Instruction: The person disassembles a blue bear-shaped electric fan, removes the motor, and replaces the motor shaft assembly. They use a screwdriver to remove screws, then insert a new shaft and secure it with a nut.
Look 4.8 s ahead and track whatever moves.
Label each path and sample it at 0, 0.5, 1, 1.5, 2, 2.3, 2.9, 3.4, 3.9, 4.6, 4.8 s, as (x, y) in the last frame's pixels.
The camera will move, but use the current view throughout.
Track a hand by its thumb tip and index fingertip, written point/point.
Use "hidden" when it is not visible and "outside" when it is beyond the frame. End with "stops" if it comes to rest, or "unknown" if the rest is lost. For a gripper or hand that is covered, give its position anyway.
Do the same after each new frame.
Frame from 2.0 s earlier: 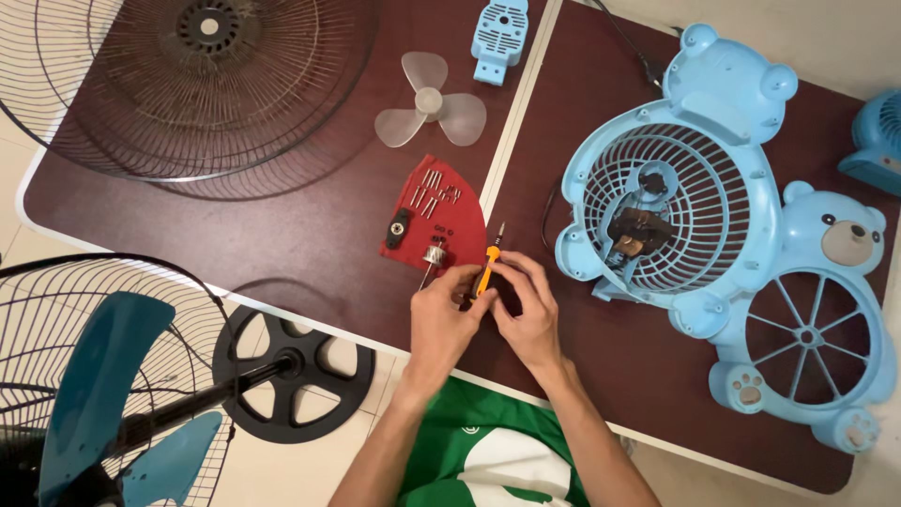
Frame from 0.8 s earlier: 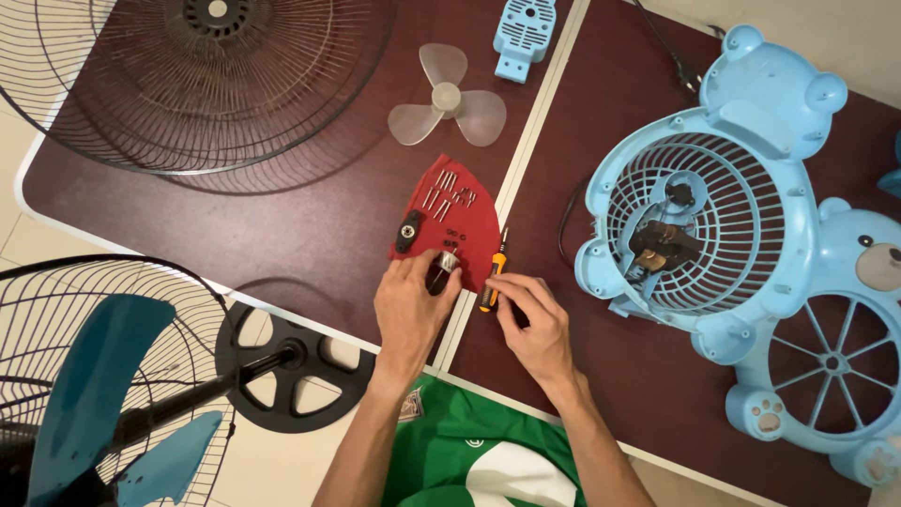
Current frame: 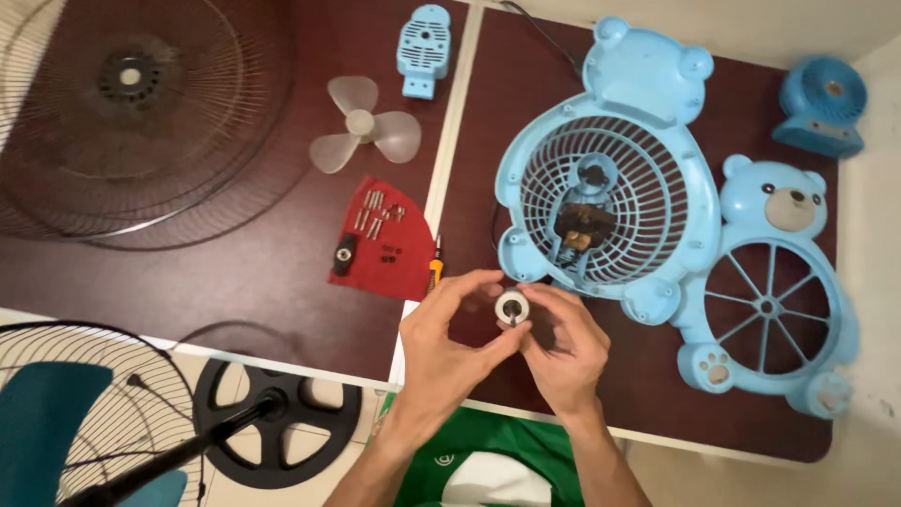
silver motor rotor with shaft: (512, 307) (561, 317) (564, 323) (561, 317) (538, 314) (523, 310) (463, 316) (463, 316) (474, 320) (533, 334) (547, 336)
left hand: (519, 326)/(493, 275) (563, 348)/(543, 295) (572, 340)/(552, 291) (548, 341)/(543, 301) (526, 337)/(526, 295) (476, 315)/(479, 299) (377, 264)/(374, 256) (388, 258)/(391, 254) (404, 260)/(400, 255) (497, 331)/(497, 314) (505, 333)/(503, 318)
right hand: (514, 320)/(530, 289) (555, 332)/(558, 295) (591, 337)/(552, 312) (546, 337)/(560, 297) (528, 330)/(555, 294) (516, 326)/(535, 292) (462, 330)/(472, 296) (461, 331)/(471, 297) (472, 335)/(485, 299) (526, 345)/(551, 311) (540, 348)/(567, 314)

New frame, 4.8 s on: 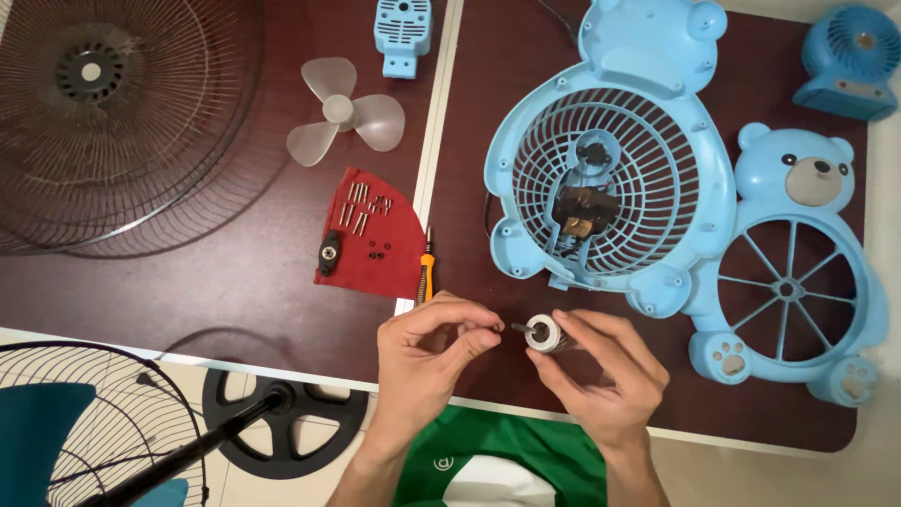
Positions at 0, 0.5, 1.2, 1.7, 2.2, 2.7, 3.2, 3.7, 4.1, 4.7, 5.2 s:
silver motor rotor with shaft: (543, 332) (544, 339) (564, 338) (564, 335) (571, 327) (566, 334) (565, 336) (571, 335) (566, 337) (554, 333) (553, 327)
small thin dark washer: (497, 328) (505, 334) (507, 313) (523, 324) (524, 318) (534, 336) (546, 342) (542, 339) (550, 341) hidden hidden
left hand: (495, 334)/(492, 317) (510, 343)/(504, 324) (499, 322)/(505, 302) (514, 335)/(520, 309) (508, 329)/(517, 312) (520, 345)/(523, 327) (534, 352)/(532, 329) (534, 347)/(528, 324) (537, 353)/(536, 328) (544, 366)/(544, 331) (534, 350)/(537, 325)
right hand: (536, 346)/(563, 310) (536, 347)/(567, 315) (556, 344)/(576, 327) (553, 348)/(583, 322) (560, 344)/(591, 310) (555, 346)/(582, 317) (556, 348)/(581, 319) (558, 348)/(589, 323) (555, 349)/(583, 319) (553, 341)/(568, 312) (549, 339)/(567, 306)

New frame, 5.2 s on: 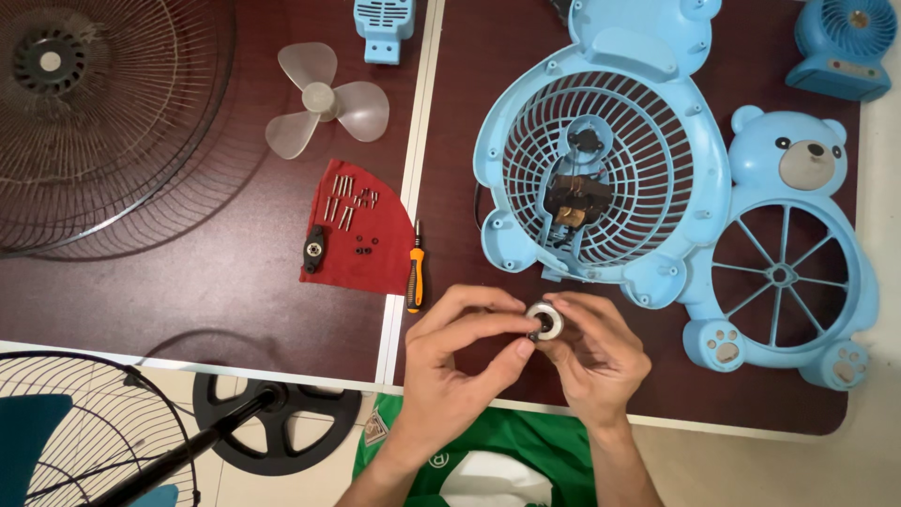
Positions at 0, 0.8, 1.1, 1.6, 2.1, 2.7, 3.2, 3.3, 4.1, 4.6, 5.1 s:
silver motor rotor with shaft: (545, 321) (521, 318) (491, 312) (480, 309) (482, 314) (517, 325) (549, 340) stops
small black spacer ring: hidden hidden hidden hidden hidden (449, 305) (493, 335) stops
left hand: (526, 346)/(528, 321) (399, 270)/(390, 253) (342, 260)/(336, 249) (347, 261)/(340, 244) (363, 257)/(360, 242) (445, 310)/(448, 297) (488, 337)/(495, 324) (488, 340)/(493, 324) (501, 353)/(497, 324) (503, 350)/(490, 323) (499, 349)/(483, 326)
right hand: (541, 332)/(558, 298) (519, 330)/(537, 296) (491, 326)/(504, 291) (480, 322)/(489, 287) (484, 328)/(493, 292) (512, 339)/(532, 302) (538, 357)/(572, 319) (538, 356)/(571, 317) (535, 358)/(570, 320) stops

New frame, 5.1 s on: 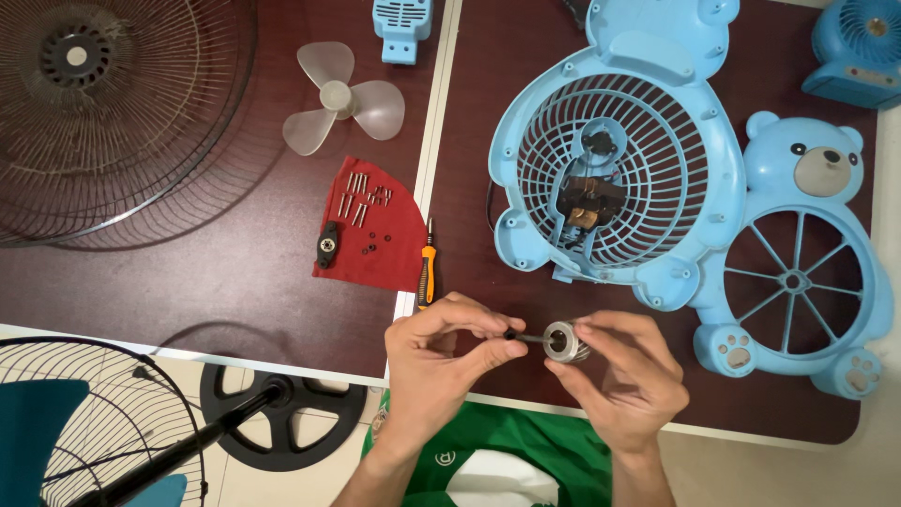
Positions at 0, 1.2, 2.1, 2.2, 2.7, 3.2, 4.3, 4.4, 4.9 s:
silver motor rotor with shaft: (563, 342) (573, 336) (543, 324) (539, 321) (529, 315) (523, 316) (520, 310) (518, 309) (505, 304)
small black spacer ring: (511, 334) (518, 334) (539, 328) (537, 324) (533, 327) (523, 323) (518, 303) (517, 302) (507, 294)
left hand: (517, 349)/(502, 326) (516, 346)/(511, 318) (526, 335)/(533, 304) (524, 333)/(530, 302) (522, 334)/(515, 297) (514, 327)/(509, 295) (511, 328)/(514, 297) (508, 328)/(511, 297) (412, 276)/(409, 262)
right hand: (551, 358)/(583, 324) (558, 350)/(587, 328) (539, 340)/(556, 301) (534, 340)/(548, 299) (544, 330)/(547, 303) (534, 336)/(540, 299) (526, 322)/(531, 291) (524, 324)/(531, 287) (509, 316)/(513, 285)

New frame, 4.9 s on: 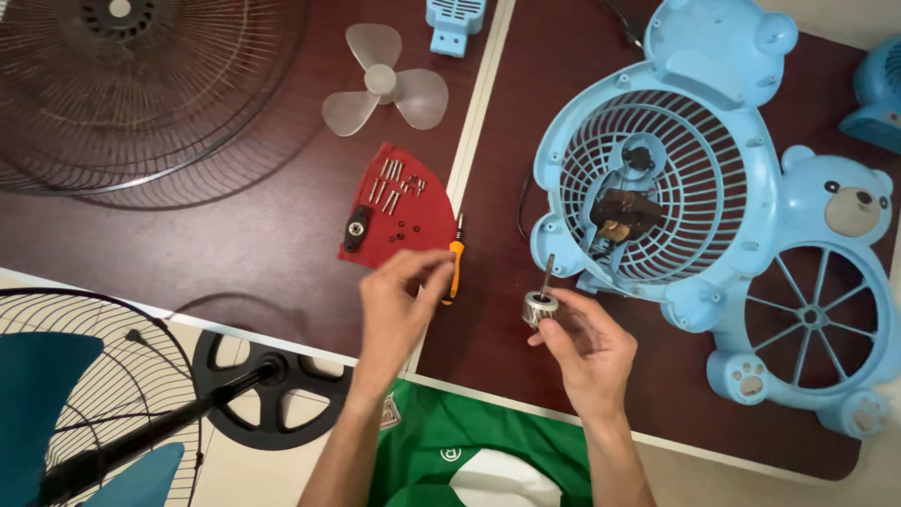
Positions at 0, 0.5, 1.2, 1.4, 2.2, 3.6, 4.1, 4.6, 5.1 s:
silver motor rotor with shaft: (539, 307) (553, 304) (579, 315) (598, 318) (616, 347) (616, 358) (611, 360) stops
small black spacer ring: (398, 237) (443, 258) (522, 295) (554, 310) (575, 340) (574, 334) (598, 357) (598, 362) (602, 369)
left hand: (448, 269)/(447, 254) (409, 241)/(398, 229) (516, 308)/(521, 289) (545, 324)/(558, 305) (574, 345)/(583, 329) (571, 346)/(577, 323) (591, 371)/(593, 339) (594, 375)/(595, 347) (601, 385)/(599, 358)
right hand: (544, 319)/(548, 289) (567, 315)/(555, 290) (580, 335)/(594, 293) (592, 338)/(609, 296) (610, 368)/(632, 324) (608, 382)/(635, 340) (596, 384)/(626, 341) (592, 388)/(620, 347) (591, 390)/(622, 360)

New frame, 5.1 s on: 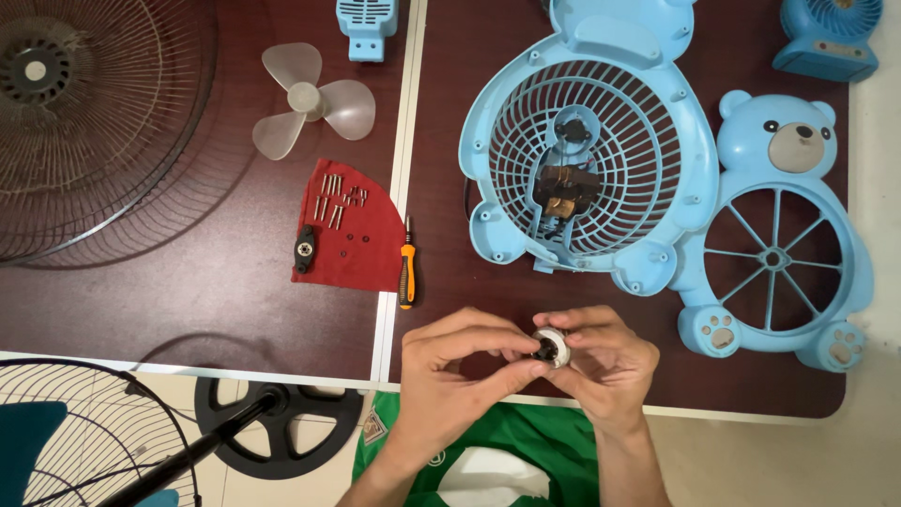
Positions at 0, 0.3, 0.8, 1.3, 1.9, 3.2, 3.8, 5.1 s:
silver motor rotor with shaft: (553, 346) (557, 353) (561, 352) (556, 349) (552, 345) (546, 344) (532, 337) (527, 320)
small black spacer ring: (543, 351) (550, 360) (555, 358) (552, 350) (550, 331) (546, 346) (531, 341) (528, 334)
left hand: (539, 367)/(532, 341) (547, 377)/(540, 349) (545, 370)/(542, 348) (543, 362)/(539, 339) (536, 366)/(536, 319) (530, 361)/(524, 320) (521, 342)/(528, 304) (519, 337)/(518, 299)
right hand: (546, 373)/(568, 338) (551, 380)/(576, 348) (552, 377)/(579, 347) (545, 374)/(573, 338) (545, 373)/(559, 314) (547, 359)/(566, 327) (527, 346)/(546, 327) (532, 334)/(542, 311)

